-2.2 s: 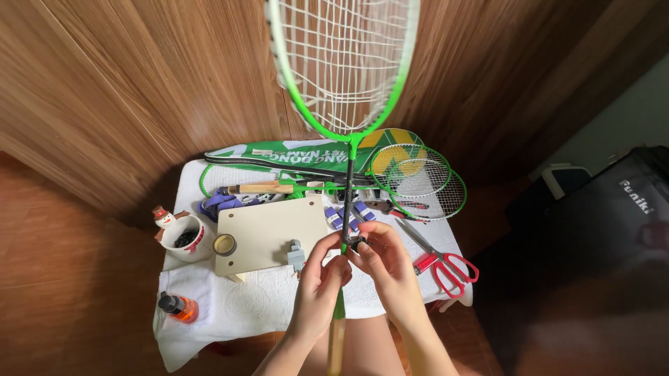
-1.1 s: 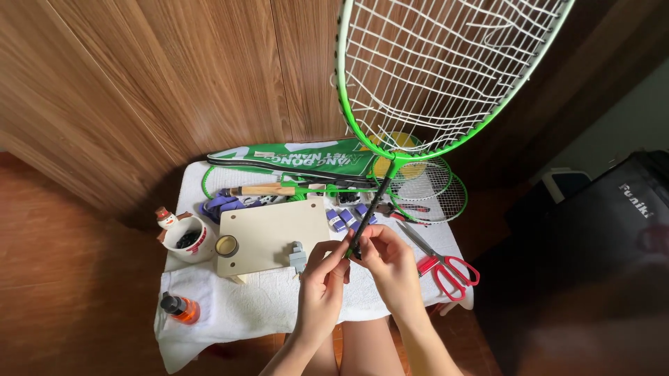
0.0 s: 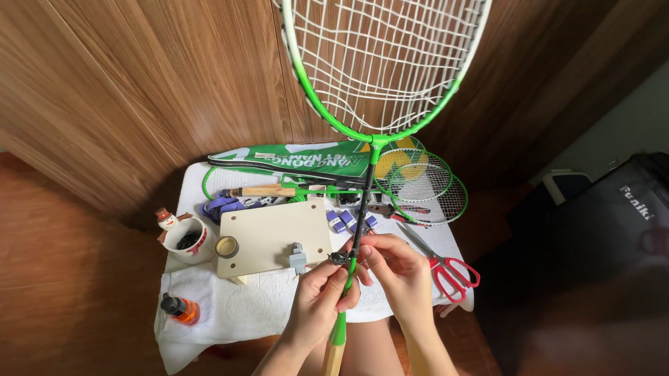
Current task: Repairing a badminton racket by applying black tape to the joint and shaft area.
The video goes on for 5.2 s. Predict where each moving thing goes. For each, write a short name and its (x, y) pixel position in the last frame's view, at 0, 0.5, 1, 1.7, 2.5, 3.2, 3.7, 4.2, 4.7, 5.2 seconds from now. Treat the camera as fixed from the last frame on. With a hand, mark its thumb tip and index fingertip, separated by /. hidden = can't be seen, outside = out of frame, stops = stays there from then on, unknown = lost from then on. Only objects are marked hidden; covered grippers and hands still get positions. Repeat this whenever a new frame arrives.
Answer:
green and white badminton racket with broken strings: (377, 142) (378, 144) (393, 185) (376, 159) (374, 158) (336, 161) (347, 170) (351, 164) (345, 159) (336, 159)
black tape: (341, 257) (349, 260) (356, 252) (354, 249) (345, 241) stops
left hand: (345, 268)/(363, 248) (350, 271)/(356, 242) (352, 270)/(341, 232) (348, 259)/(333, 224) (343, 258)/(341, 232) (347, 265)/(348, 250) (338, 264)/(345, 259) (339, 256)/(345, 257) stops
right hand: (367, 251)/(362, 239) (380, 253)/(366, 238) (364, 258)/(356, 246) (361, 248)/(356, 247) (347, 250)/(348, 241) (354, 248)/(351, 248) (351, 252)/(349, 246) (351, 247)/(348, 231) (349, 246)/(349, 239) (353, 248)/(351, 243)

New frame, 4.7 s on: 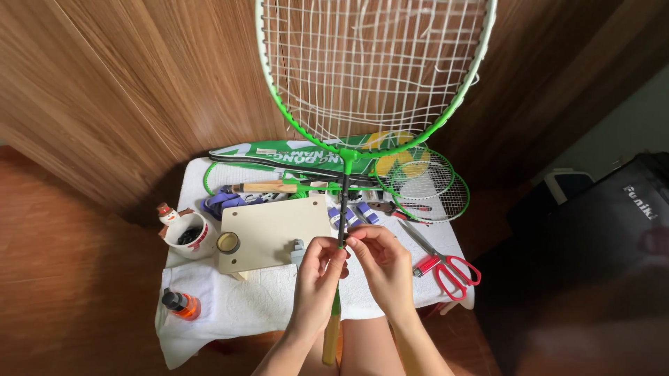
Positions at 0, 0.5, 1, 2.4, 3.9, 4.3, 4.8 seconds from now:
green and white badminton racket with broken strings: (348, 157) (340, 157) (343, 169) (357, 160) (331, 167) (331, 165) (341, 165)
right hand: (352, 244)/(352, 237) (355, 247)/(354, 241) (357, 243)/(364, 225) (359, 244)/(355, 243) (366, 236)/(363, 236) (361, 235)/(358, 230) (355, 237)/(350, 228)

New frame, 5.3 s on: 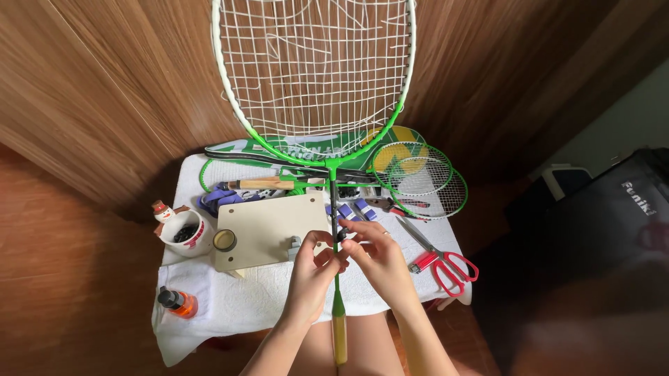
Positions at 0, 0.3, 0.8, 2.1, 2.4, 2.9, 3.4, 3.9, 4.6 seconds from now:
green and white badminton racket with broken strings: (332, 165) (346, 168) (362, 161) (337, 170) (332, 179) (339, 172) (349, 168) (357, 174) (308, 169)
black tape: (342, 235) (344, 232) (353, 228) (358, 234) (357, 234) (357, 237) (347, 235) (344, 244) (323, 242)
left hand: (343, 255)/(336, 245) (345, 251)/(341, 246) (345, 249)/(350, 248) (340, 255)/(343, 251) (341, 258)/(342, 253) (336, 253)/(346, 246) (340, 252)/(346, 241) (340, 255)/(347, 247) (321, 249)/(325, 233)
right hand: (347, 242)/(342, 224) (348, 240)/(344, 222) (355, 235)/(360, 217) (370, 233)/(388, 236) (370, 233)/(391, 236) (374, 232)/(381, 227) (360, 237)/(349, 226) (349, 252)/(347, 236) (366, 230)/(355, 223)

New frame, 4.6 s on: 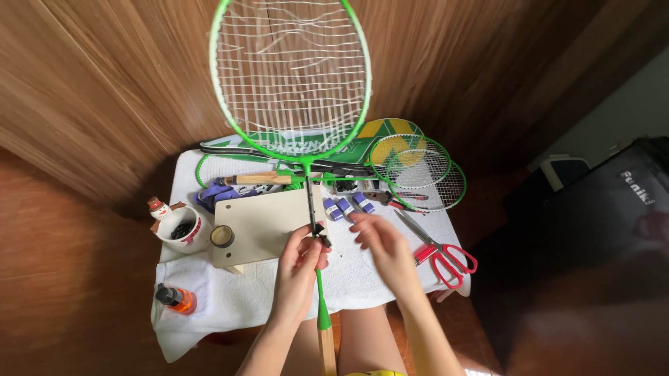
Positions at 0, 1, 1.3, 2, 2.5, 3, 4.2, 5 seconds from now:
green and white badminton racket with broken strings: (306, 162) (349, 167) (342, 163) (329, 167) (353, 177) (340, 178) (344, 175) (331, 170)
black tape: (322, 236) (340, 230) (344, 228) (345, 231) (352, 229) (354, 232) (364, 231) (350, 227)
left hand: (320, 243)/(325, 227) (335, 246)/(316, 218) (340, 246)/(326, 230) (340, 247)/(340, 231) (347, 254)/(347, 234) (345, 252)/(347, 233) (342, 255)/(349, 253) (335, 252)/(336, 246)
right hand: (366, 224)/(355, 217) (339, 235)/(340, 221) (345, 233)/(349, 215) (353, 228)/(357, 215) (360, 228)/(357, 219) (364, 227)/(368, 222) (378, 224)/(390, 225) (371, 220)/(377, 213)

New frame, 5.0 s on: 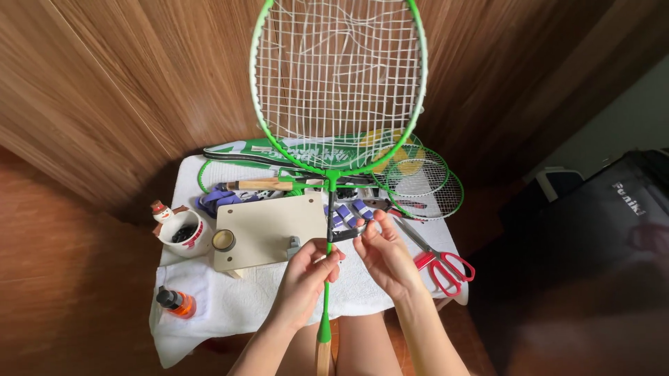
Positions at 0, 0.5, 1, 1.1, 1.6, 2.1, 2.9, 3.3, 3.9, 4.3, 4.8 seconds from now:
green and white badminton racket with broken strings: (332, 176) (355, 176) (354, 175) (344, 173) (346, 170) (348, 172) (326, 184) (324, 183) (341, 189) (333, 182) (334, 182)
black tape: (350, 233) (343, 234) (348, 235) (343, 235) (342, 231) (343, 234) (335, 243) (335, 238) (344, 240) (346, 236) (344, 233)
right hand: (372, 226)/(377, 219) (354, 237)/(345, 223) (354, 241)/(348, 231) (355, 240)/(352, 224) (361, 241)/(351, 226) (351, 240)/(345, 228) (345, 248)/(341, 242) (342, 257)/(346, 235) (349, 244)/(347, 240) (356, 236)/(353, 235) (354, 233)/(350, 232)

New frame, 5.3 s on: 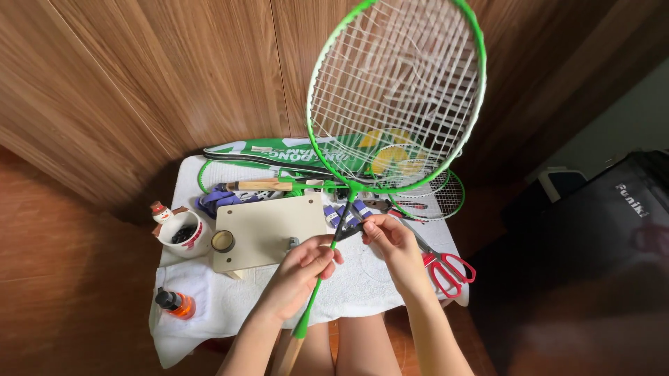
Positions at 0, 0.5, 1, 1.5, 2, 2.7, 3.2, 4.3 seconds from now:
green and white badminton racket with broken strings: (354, 189) (332, 187) (347, 194) (320, 187) (325, 191) (340, 201) (339, 188) (318, 199)
black tape: (353, 230) (352, 233) (359, 230) (351, 229) (353, 228) (346, 237) (345, 222) (332, 218)
left hand: (329, 251)/(338, 248) (326, 246)/(331, 244) (330, 251)/(344, 247) (325, 241)/(330, 241) (329, 247)/(335, 243) (340, 251)/(346, 246) (340, 248)/(345, 237) (331, 239)/(323, 234)
right hand: (366, 226)/(362, 226) (371, 232)/(368, 231) (378, 223)/(373, 224) (374, 230)/(372, 229) (378, 227)/(372, 222) (362, 234)/(351, 224) (345, 228)/(344, 221) (340, 217)/(338, 206)

